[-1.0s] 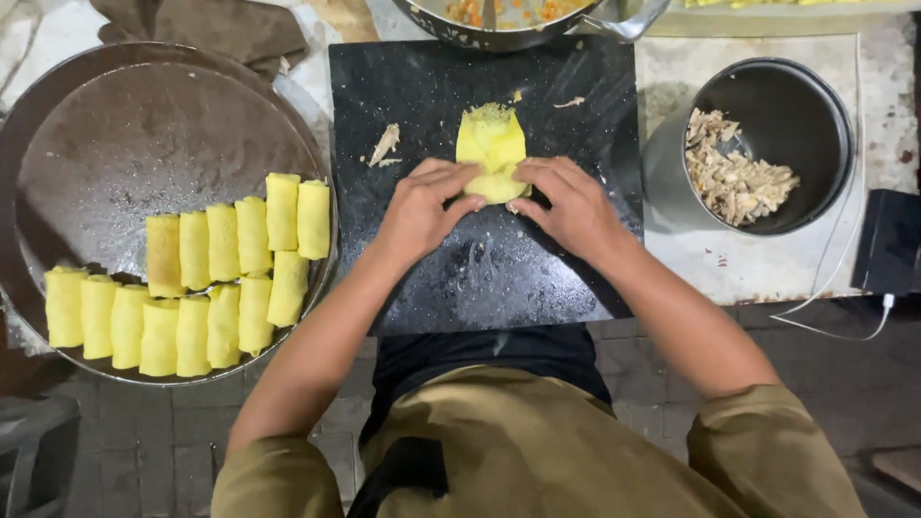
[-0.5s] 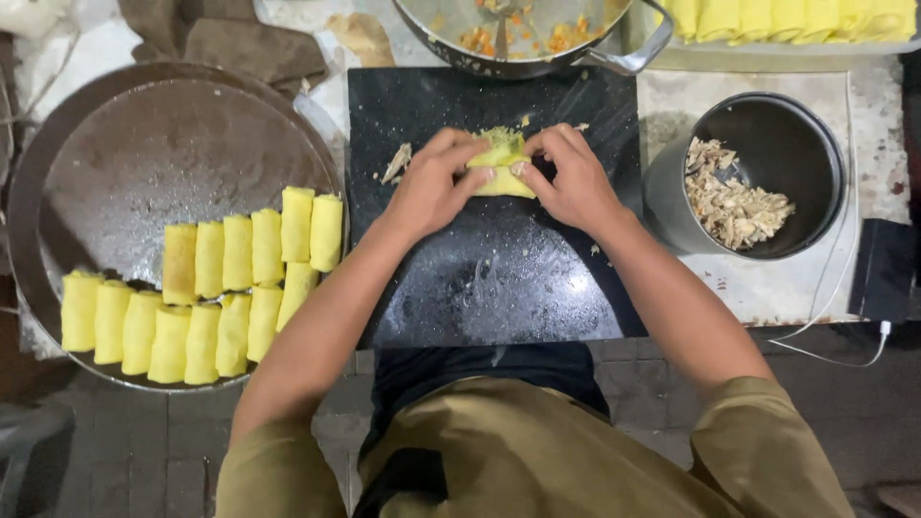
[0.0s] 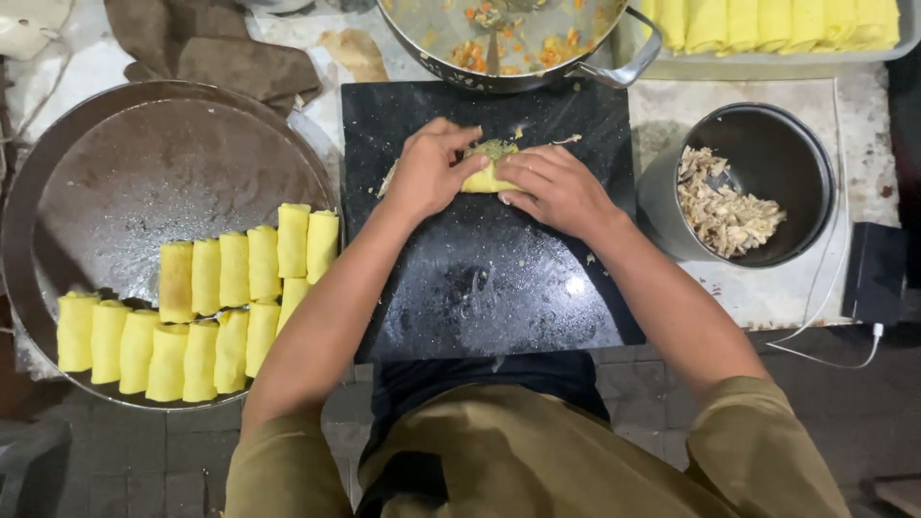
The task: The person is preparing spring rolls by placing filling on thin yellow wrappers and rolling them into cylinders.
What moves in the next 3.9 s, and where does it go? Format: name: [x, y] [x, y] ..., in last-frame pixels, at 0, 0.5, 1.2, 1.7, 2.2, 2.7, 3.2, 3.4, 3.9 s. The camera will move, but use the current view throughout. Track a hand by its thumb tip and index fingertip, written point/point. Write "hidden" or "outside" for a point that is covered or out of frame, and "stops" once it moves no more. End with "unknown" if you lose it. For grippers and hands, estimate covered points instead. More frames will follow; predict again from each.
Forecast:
yellow spring roll: [489, 173] [491, 157] [493, 170] [237, 259] [119, 282] [124, 291] [129, 286] [128, 272] [118, 263]
left hand: [486, 164]/[485, 148] [482, 164]/[477, 136] [475, 176]/[480, 164] [247, 279]/[226, 279] [128, 289]/[115, 308] [117, 266]/[113, 250] [131, 259]/[127, 246] [131, 252]/[117, 230] [84, 259]/[54, 241]
right hand: [499, 193]/[495, 174] [513, 132]/[511, 138] [498, 195]/[491, 152] [278, 277]/[250, 237] [378, 337]/[349, 307] [540, 360]/[526, 330] [571, 368]/[559, 337] [592, 343]/[586, 320] [645, 304]/[628, 281]

